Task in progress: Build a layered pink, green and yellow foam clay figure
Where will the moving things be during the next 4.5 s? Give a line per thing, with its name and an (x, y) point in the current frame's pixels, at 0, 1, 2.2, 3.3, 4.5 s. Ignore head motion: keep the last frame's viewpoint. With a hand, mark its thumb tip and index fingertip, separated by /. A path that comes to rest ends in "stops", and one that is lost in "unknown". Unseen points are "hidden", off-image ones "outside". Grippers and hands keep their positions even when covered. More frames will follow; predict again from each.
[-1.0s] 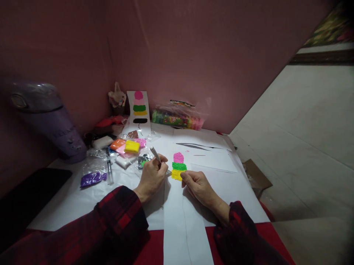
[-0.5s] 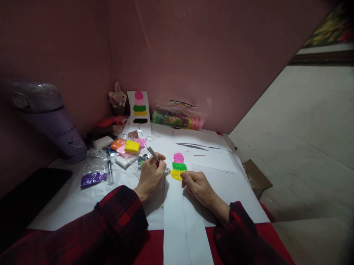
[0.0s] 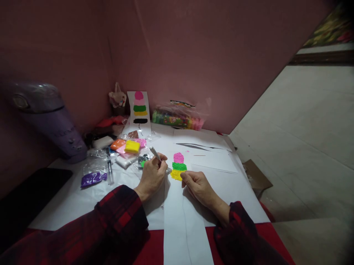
right hand: (182, 172)/(183, 188) (181, 173)/(184, 189) (181, 174)/(183, 189) (179, 176)/(183, 190) (177, 179)/(183, 192)

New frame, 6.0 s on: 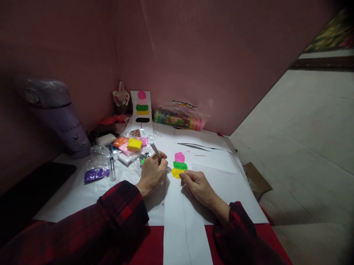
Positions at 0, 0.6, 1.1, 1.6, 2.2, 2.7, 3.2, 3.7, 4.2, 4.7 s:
metal tweezers: (160, 158) (163, 159) (164, 160) (163, 159) (161, 158) (161, 158) (165, 161) (167, 162) stops
left hand: (163, 160)/(166, 159) (167, 162)/(170, 162) (167, 163)/(171, 163) (166, 162)/(170, 162) (165, 162)/(168, 161) (164, 161)/(167, 160) (168, 164)/(172, 163) stops

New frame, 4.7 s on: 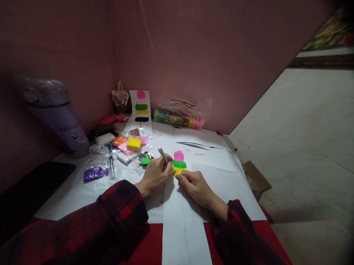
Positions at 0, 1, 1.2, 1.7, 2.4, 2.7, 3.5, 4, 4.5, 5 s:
left hand: (170, 163)/(172, 164) (171, 163)/(172, 165) (171, 162)/(172, 165) (171, 162)/(173, 165) (171, 163)/(173, 165) (171, 165)/(173, 164) (165, 159)/(167, 158) (169, 160)/(170, 161) (165, 159)/(167, 157) (170, 159)/(170, 160)
right hand: (177, 174)/(181, 187) (176, 177)/(184, 189) (176, 177)/(184, 189) (176, 178)/(184, 189) (179, 170)/(182, 184) (186, 162)/(185, 176) stops

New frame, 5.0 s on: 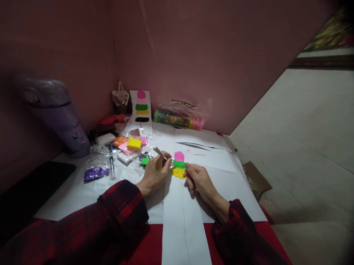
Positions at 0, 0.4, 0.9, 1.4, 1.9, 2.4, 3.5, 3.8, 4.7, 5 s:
left hand: (170, 160)/(170, 160) (170, 161)/(171, 160) (166, 159)/(168, 158) (170, 160)/(171, 160) (167, 160)/(169, 159) (167, 156)/(167, 158) (169, 156)/(169, 166) stops
right hand: (186, 163)/(184, 176) (186, 163)/(184, 177) (186, 163)/(185, 177) (186, 163)/(184, 176) (186, 163)/(184, 176) (198, 157)/(193, 169) (196, 159)/(192, 171) (187, 162)/(186, 176) stops

